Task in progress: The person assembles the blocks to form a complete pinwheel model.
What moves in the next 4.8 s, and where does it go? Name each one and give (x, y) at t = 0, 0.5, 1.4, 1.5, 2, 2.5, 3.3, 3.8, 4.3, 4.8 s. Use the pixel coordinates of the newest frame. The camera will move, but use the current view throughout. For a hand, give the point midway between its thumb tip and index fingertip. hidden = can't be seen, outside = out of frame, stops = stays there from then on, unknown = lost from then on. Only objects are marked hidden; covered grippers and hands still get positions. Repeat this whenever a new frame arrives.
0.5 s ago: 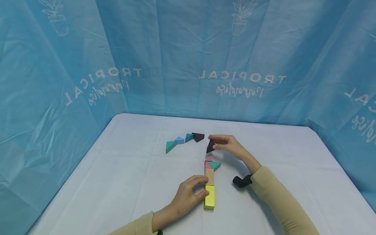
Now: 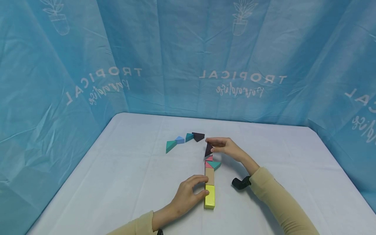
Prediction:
right hand: (204, 144) (203, 146) (204, 145) (204, 145) (203, 148) (203, 148) (213, 149) (211, 171) (208, 183) (207, 184)

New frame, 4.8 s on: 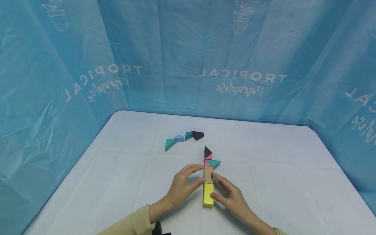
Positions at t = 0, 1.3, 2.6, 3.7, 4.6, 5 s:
small dark teal triangular block: (188, 135) (189, 135) (200, 142) (202, 154) stops
left hand: (200, 171) (185, 133) (197, 140) (199, 152) (198, 151) (197, 149)

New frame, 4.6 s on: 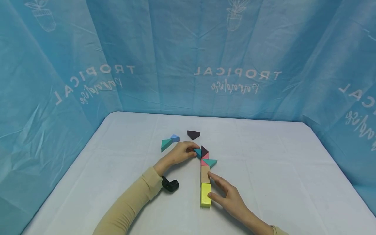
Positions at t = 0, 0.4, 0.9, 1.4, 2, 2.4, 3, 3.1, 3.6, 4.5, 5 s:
turquoise green triangular block: (166, 144) (166, 144) (166, 144) (166, 144) (165, 144) (163, 141) (164, 136) (169, 138) (184, 142) (190, 152) (190, 154)
left hand: (194, 150) (193, 148) (171, 135) (162, 142) (160, 143) (159, 140) (161, 135) (165, 137) (180, 140) (187, 150) (187, 152)

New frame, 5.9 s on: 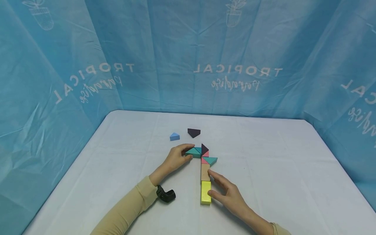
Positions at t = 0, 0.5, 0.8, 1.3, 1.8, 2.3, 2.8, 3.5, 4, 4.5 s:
left hand: (189, 150) (189, 149) (178, 133) (171, 133) (172, 133) (170, 135) (171, 135) (171, 137) (169, 141) (169, 141)

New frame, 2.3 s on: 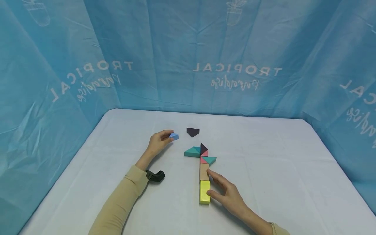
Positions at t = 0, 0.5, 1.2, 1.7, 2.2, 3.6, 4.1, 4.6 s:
small light blue triangular block: (174, 136) (174, 136) (173, 139) (174, 140) (175, 141) (180, 136) (194, 146) (195, 158)
left hand: (169, 135) (170, 134) (170, 137) (168, 140) (168, 141) (174, 136) (187, 145) (188, 157)

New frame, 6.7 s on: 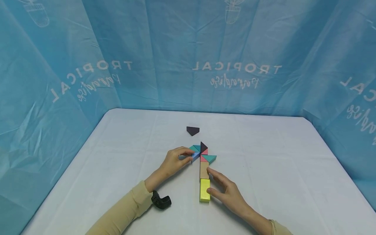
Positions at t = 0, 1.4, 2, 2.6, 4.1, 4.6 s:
dark brown triangular block: (193, 131) (194, 131) (194, 130) (189, 129) (188, 124) (197, 136)
left hand: (190, 156) (187, 127) (189, 127) (190, 127) (182, 124) (191, 136)

